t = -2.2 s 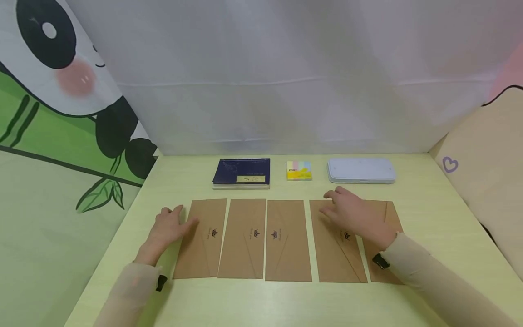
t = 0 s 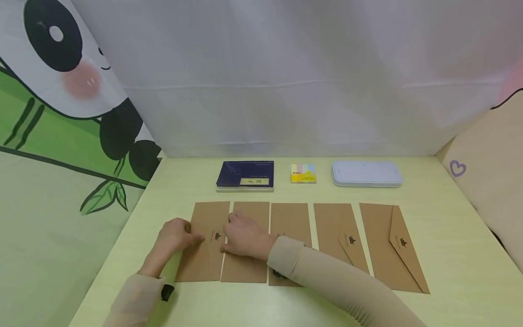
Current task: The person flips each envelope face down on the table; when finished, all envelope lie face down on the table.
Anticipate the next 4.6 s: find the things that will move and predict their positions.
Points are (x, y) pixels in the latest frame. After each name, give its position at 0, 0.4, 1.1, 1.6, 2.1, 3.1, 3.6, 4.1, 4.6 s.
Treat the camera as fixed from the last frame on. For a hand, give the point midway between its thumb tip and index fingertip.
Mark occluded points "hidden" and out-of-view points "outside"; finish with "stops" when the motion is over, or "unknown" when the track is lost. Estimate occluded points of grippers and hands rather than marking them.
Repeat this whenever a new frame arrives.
left hand: (190, 236) (188, 231) (184, 230) (184, 231) (180, 229) (182, 220) (187, 216) (197, 217) (202, 220)
right hand: (220, 244) (220, 244) (220, 245) (220, 245) (220, 245) (217, 243) (203, 237) (196, 225) (194, 220)

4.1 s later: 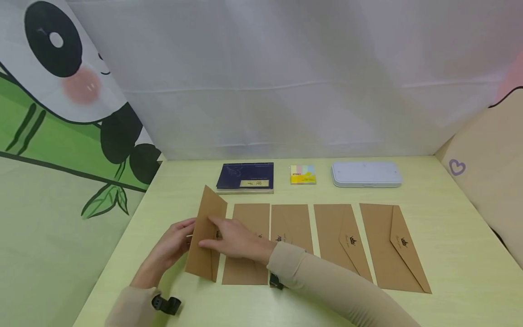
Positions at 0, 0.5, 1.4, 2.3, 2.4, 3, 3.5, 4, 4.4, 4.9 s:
left hand: (197, 219) (203, 222) (202, 222) (194, 227) (192, 229) (187, 233) stops
right hand: (197, 227) (195, 223) (196, 220) (207, 230) (208, 232) (211, 248) stops

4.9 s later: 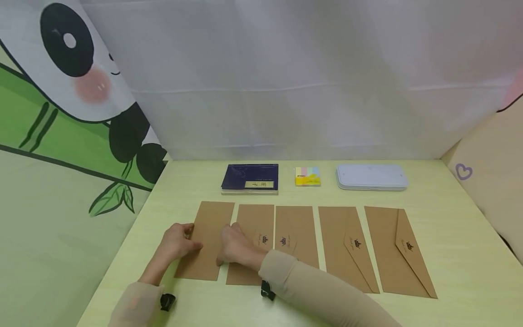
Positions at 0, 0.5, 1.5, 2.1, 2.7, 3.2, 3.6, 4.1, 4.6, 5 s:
left hand: (191, 234) (196, 230) (231, 249) (233, 247) (232, 243) (231, 239) (229, 239) (230, 240) (227, 237) (226, 231)
right hand: (214, 252) (234, 232) (258, 233) (260, 233) (259, 236) (261, 241) (262, 242) (261, 238) stops

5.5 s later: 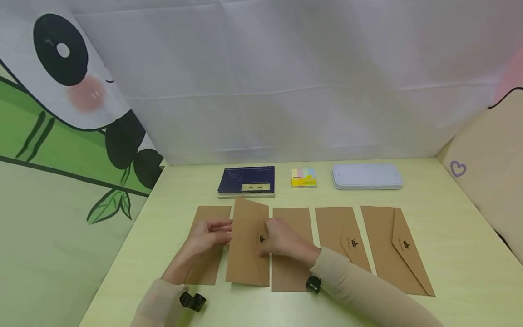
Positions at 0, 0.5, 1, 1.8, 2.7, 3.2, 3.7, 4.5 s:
left hand: (226, 227) (232, 223) (241, 227) (241, 230) (237, 235) (229, 239) (228, 242) (227, 248)
right hand: (254, 245) (246, 238) (241, 222) (242, 217) (252, 224) (256, 238) (254, 249) (256, 250)

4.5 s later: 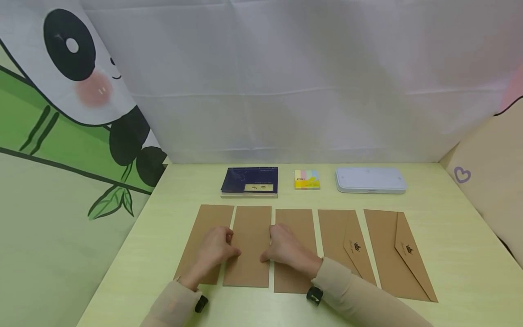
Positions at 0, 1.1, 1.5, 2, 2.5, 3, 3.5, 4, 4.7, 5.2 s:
left hand: (229, 248) (260, 240) (269, 247) (266, 253) (263, 254) (264, 253) (266, 252) (273, 244) (287, 235) (288, 227)
right hand: (259, 250) (275, 231) (289, 233) (302, 236) (302, 238) (302, 238) (306, 241) (309, 233) (303, 227) (290, 235)

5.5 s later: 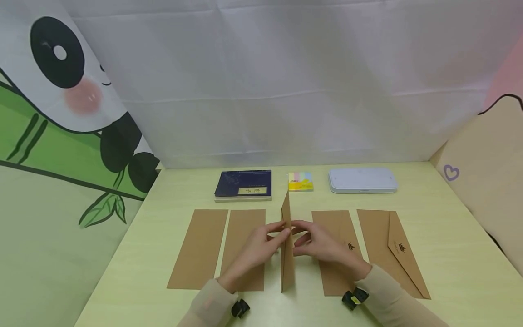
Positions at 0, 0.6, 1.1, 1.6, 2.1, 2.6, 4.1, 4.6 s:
left hand: (281, 225) (276, 221) (270, 220) (261, 224) (262, 230) (265, 238) (267, 255) (268, 250)
right hand: (282, 237) (277, 234) (276, 234) (280, 238) (288, 240) (293, 242) (294, 247) (300, 244)

